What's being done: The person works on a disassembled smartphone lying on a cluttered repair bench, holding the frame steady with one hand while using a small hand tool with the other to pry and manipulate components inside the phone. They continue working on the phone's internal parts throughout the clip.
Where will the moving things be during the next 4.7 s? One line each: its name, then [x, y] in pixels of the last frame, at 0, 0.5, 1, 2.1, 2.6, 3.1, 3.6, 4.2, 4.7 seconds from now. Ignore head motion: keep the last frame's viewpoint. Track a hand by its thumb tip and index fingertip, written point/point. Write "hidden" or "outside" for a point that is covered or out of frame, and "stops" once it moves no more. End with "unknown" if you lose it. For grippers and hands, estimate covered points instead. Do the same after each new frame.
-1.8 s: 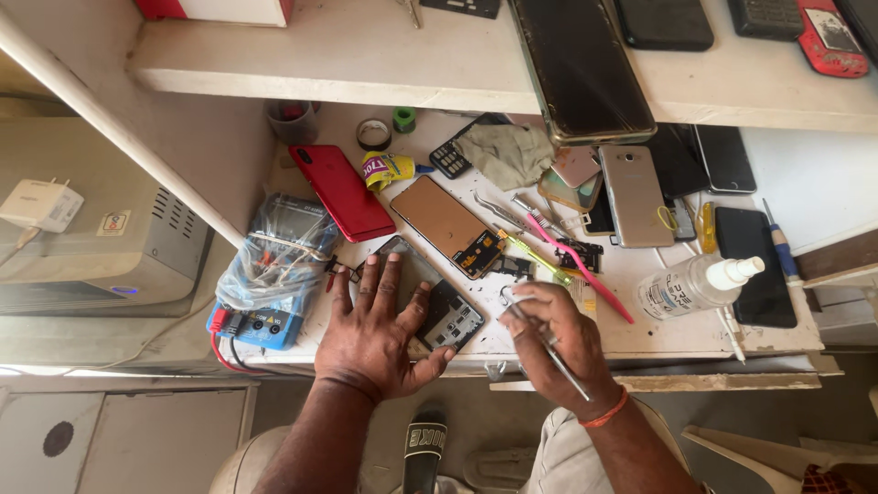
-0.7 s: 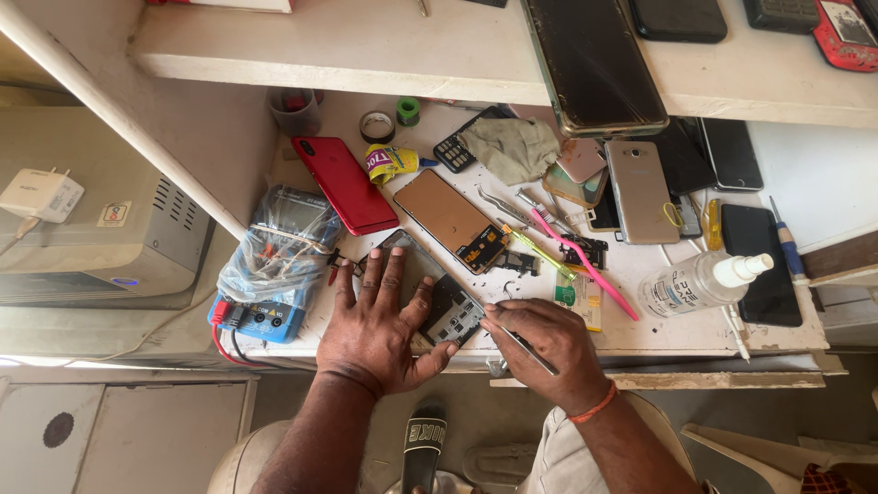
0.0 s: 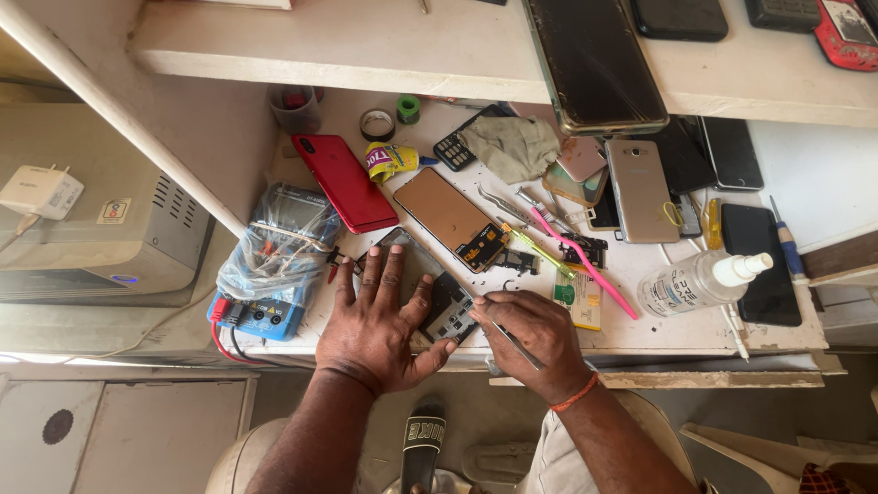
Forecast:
thin metal blade tool: [506, 333] [509, 328] [530, 328] [506, 320] [511, 323] [479, 326] [544, 324] [602, 344] [501, 349]
right hand: [479, 318]/[479, 307] [477, 309]/[478, 291] [497, 314]/[502, 305] [478, 305]/[482, 298] [484, 297]/[474, 281] [467, 291]/[472, 281] [507, 287]/[506, 277] [562, 307]/[529, 295] [506, 334]/[479, 307]

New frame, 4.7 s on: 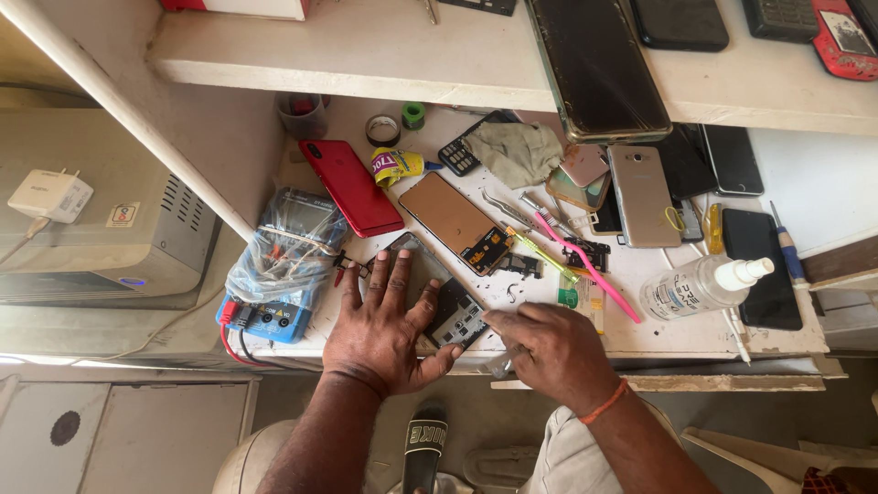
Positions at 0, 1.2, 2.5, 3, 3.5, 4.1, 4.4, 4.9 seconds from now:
thin metal blade tool: [505, 355] [559, 336] [547, 328] [538, 284] [505, 306] [517, 307] [511, 310] [470, 358]
left hand: [455, 350]/[432, 281] [463, 354]/[433, 279] [463, 355]/[434, 277] [463, 368]/[437, 276] [461, 364]/[437, 277] [461, 367]/[434, 277] [461, 368]/[434, 277] [458, 360]/[433, 275]
right hand: [509, 340]/[483, 314] [520, 328]/[520, 310] [509, 330]/[511, 315] [508, 307]/[510, 304] [478, 334]/[479, 329] [489, 327]/[490, 325] [486, 330]/[488, 327] [491, 357]/[468, 340]

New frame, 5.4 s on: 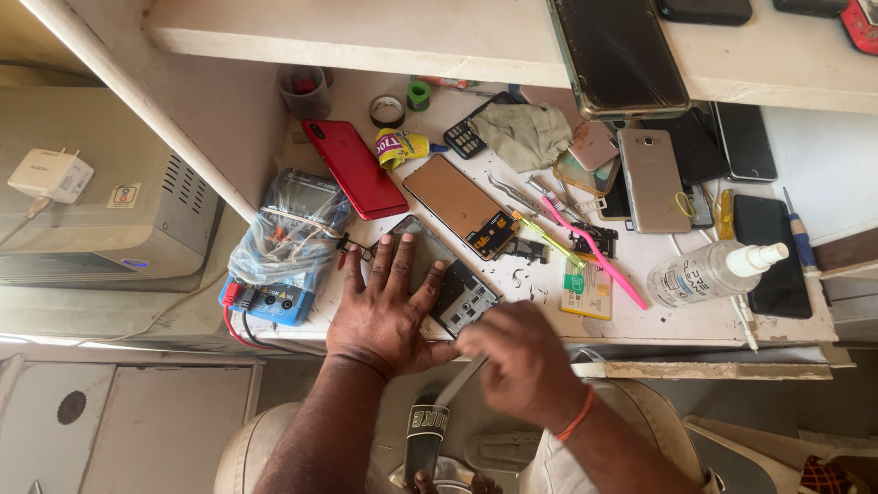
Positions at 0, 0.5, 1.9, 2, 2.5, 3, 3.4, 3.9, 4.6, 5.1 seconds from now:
thin metal blade tool: [466, 373] [482, 369] [549, 340] [549, 340] [527, 331] [498, 312] [466, 279] [449, 265] [471, 264] [487, 287]
left hand: [463, 351]/[439, 263] [465, 351]/[439, 263] [466, 341]/[435, 261] [466, 341]/[435, 261] [466, 341]/[437, 264] [460, 344]/[433, 264] [460, 342]/[433, 260] [456, 343]/[428, 259] [448, 351]/[433, 272] [445, 337]/[414, 256]
right hand: [499, 355]/[474, 350] [508, 347]/[473, 334] [519, 322]/[521, 312] [519, 322]/[521, 311] [504, 318]/[506, 306] [476, 299]/[476, 288] [447, 267]/[448, 255] [427, 252]/[427, 241] [447, 245]/[449, 235] [465, 273]/[466, 258]

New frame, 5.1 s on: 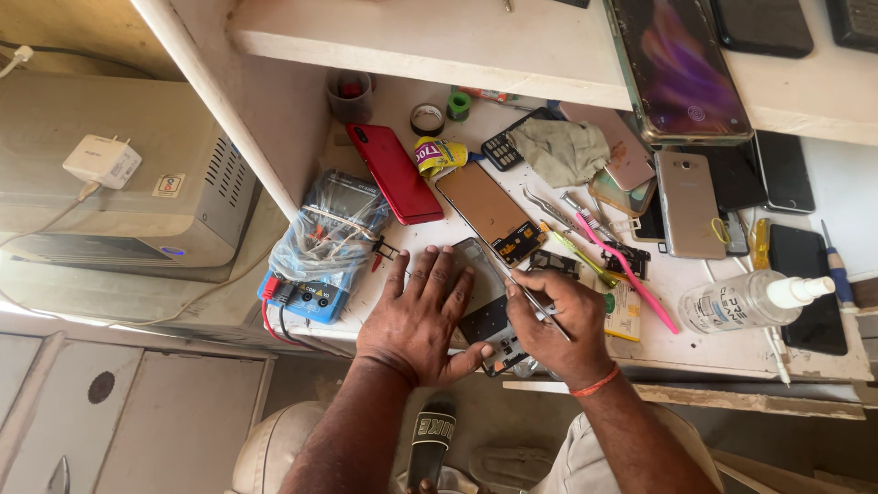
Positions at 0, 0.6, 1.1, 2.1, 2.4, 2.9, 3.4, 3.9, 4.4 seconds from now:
thin metal blade tool: [536, 303] [543, 306] [536, 307] [532, 306] [528, 298] [529, 285] [549, 277] [541, 291] [528, 288]
left hand: [489, 349]/[461, 267] [505, 354]/[480, 267] stops
right hand: [514, 288]/[516, 273] [522, 289]/[528, 280] [518, 286]/[526, 290] [513, 286]/[516, 279] [508, 280]/[511, 272] [506, 270]/[510, 259] [524, 259]/[527, 249] [518, 277]/[525, 269] [509, 272]/[511, 262]

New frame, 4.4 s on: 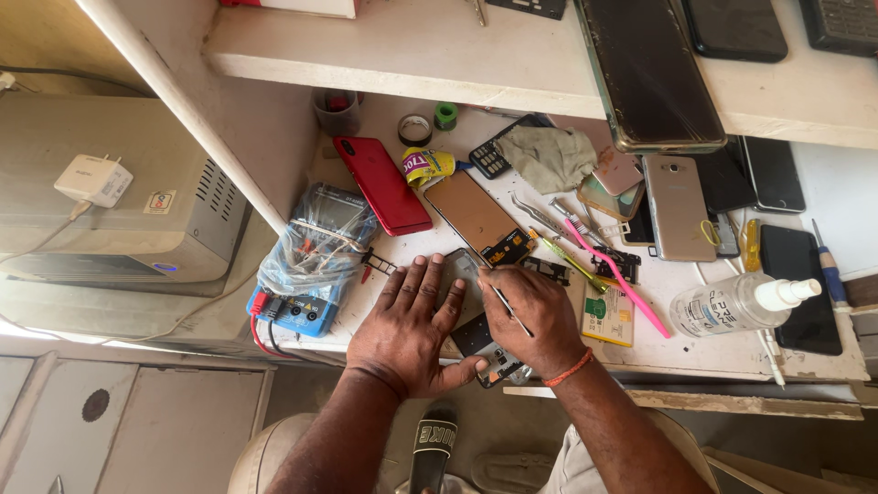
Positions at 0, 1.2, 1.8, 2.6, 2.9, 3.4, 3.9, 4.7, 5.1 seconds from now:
thin metal blade tool: [503, 301] [517, 291] [530, 256] [535, 241] [531, 235] [521, 226] [486, 220] [453, 244] [467, 240]
right hand: [484, 284]/[485, 275] [489, 282]/[492, 271] [518, 254]/[503, 259] [510, 244]/[504, 241] [506, 241]/[503, 240] [500, 231]/[495, 239] [478, 224]/[492, 233] [465, 274]/[478, 254] [470, 254]/[485, 256]

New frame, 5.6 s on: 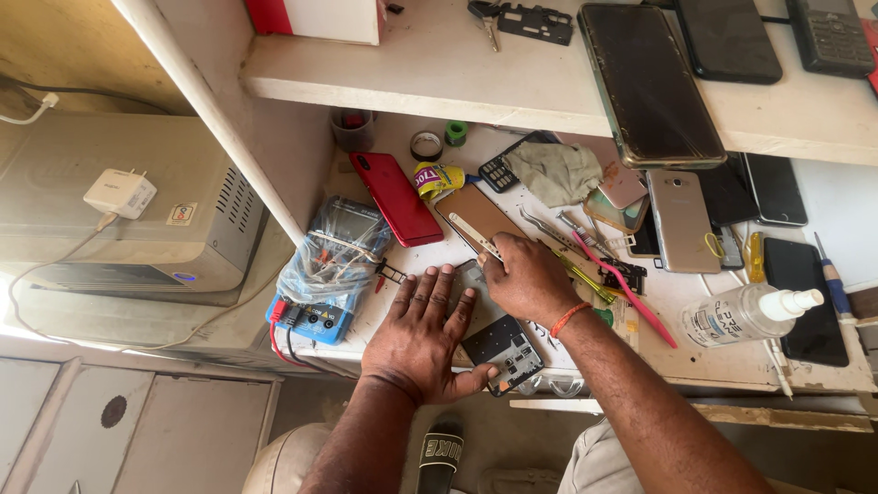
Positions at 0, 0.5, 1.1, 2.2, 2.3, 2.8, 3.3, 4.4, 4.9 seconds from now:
thin metal blade tool: [484, 243] [508, 241] [547, 233] [469, 250] [470, 249] [474, 256] [454, 259] [459, 257] [485, 238]
right hand: [486, 257]/[500, 261] [500, 254]/[510, 259] [535, 256]/[539, 273] [484, 262]/[489, 256] [485, 261]/[490, 258] [471, 268]/[483, 261] [468, 271]/[480, 263] [474, 269]/[476, 250] [492, 253]/[500, 246]

